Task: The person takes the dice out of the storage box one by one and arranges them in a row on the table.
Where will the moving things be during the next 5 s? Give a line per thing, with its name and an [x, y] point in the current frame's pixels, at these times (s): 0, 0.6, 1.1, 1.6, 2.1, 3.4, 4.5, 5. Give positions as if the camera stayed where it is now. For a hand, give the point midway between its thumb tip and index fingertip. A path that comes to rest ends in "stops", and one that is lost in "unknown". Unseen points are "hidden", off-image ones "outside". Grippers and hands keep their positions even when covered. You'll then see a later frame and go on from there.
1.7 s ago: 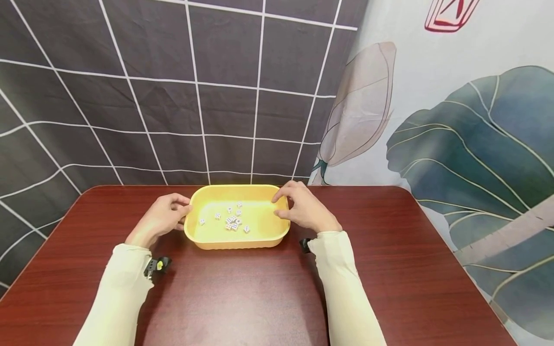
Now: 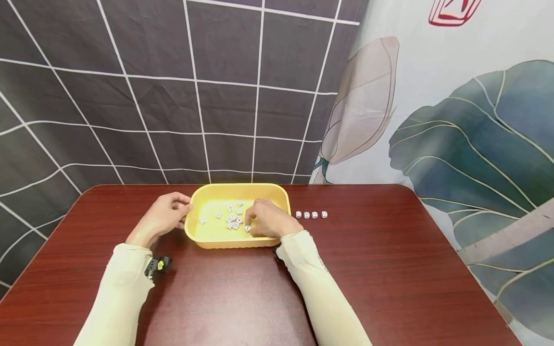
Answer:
small white die: [248, 228] [249, 222] [259, 213] [272, 206] [280, 203] [318, 201] [331, 212] [326, 214]
right hand: [253, 232] [254, 227] [264, 217] [276, 210] [285, 207] [323, 205] [338, 215] [332, 215]

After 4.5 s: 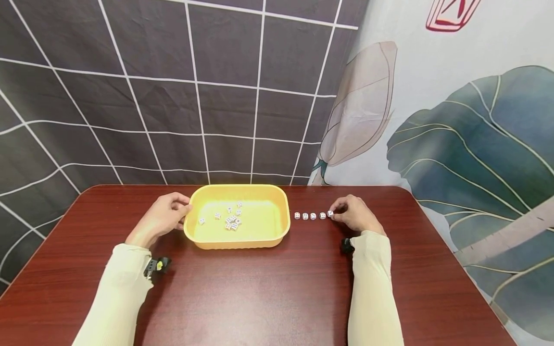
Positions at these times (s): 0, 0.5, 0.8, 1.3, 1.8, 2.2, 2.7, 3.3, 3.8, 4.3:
right hand: [337, 216] [331, 216] [330, 217] [332, 218] [332, 214] [326, 206] [313, 203] [298, 201] [283, 205] [268, 213]

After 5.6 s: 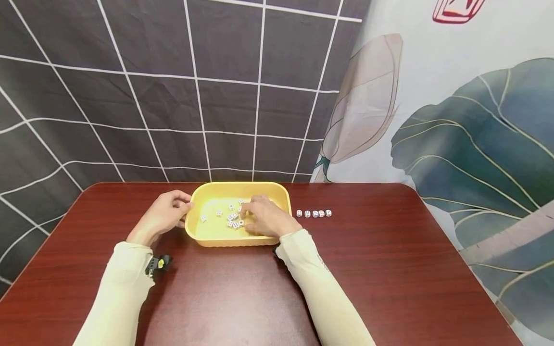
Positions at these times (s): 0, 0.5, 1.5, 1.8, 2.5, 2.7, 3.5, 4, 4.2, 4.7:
small white die: [241, 222] [242, 223] [252, 213] [256, 209] [265, 204] [271, 202] [291, 199] [307, 196] [311, 197] [322, 200]
right hand: [247, 225] [249, 226] [256, 218] [262, 214] [271, 209] [276, 206] [297, 202] [312, 200] [316, 200] [328, 204]

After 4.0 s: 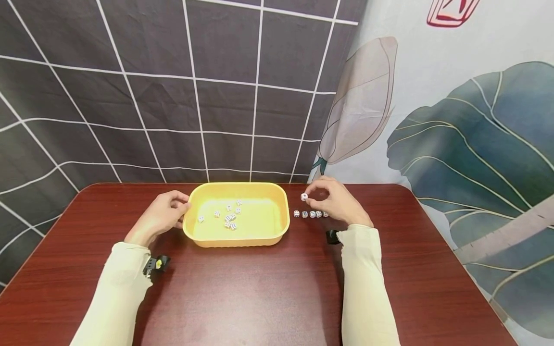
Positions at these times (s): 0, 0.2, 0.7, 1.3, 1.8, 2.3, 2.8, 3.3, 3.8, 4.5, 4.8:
small white die: [304, 196] [308, 197] [319, 200] [329, 204] [333, 208] [332, 212] stops
right hand: [310, 200] [313, 200] [325, 204] [336, 207] [341, 212] [340, 215] [339, 215] [338, 211] [325, 202] [303, 201] [294, 203]

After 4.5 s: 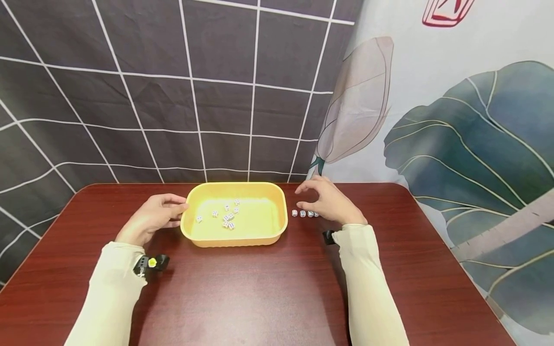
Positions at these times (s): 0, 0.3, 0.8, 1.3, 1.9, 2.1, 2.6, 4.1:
small white die: [231, 226] [231, 226] [231, 226] [231, 226] [231, 226] [231, 226] [231, 226] [241, 214]
right hand: [301, 201] [292, 203] [266, 208] [253, 213] [242, 222] [239, 224] [236, 226] [246, 217]

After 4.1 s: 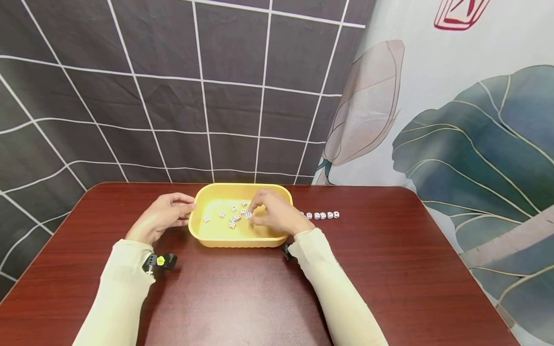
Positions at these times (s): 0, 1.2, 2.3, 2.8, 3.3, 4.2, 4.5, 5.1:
small white die: [248, 215] [274, 205] [304, 196] [316, 197] [332, 199] [344, 207] [344, 211] [343, 213]
right hand: [253, 218] [277, 209] [307, 200] [320, 200] [336, 201] [349, 211] stops

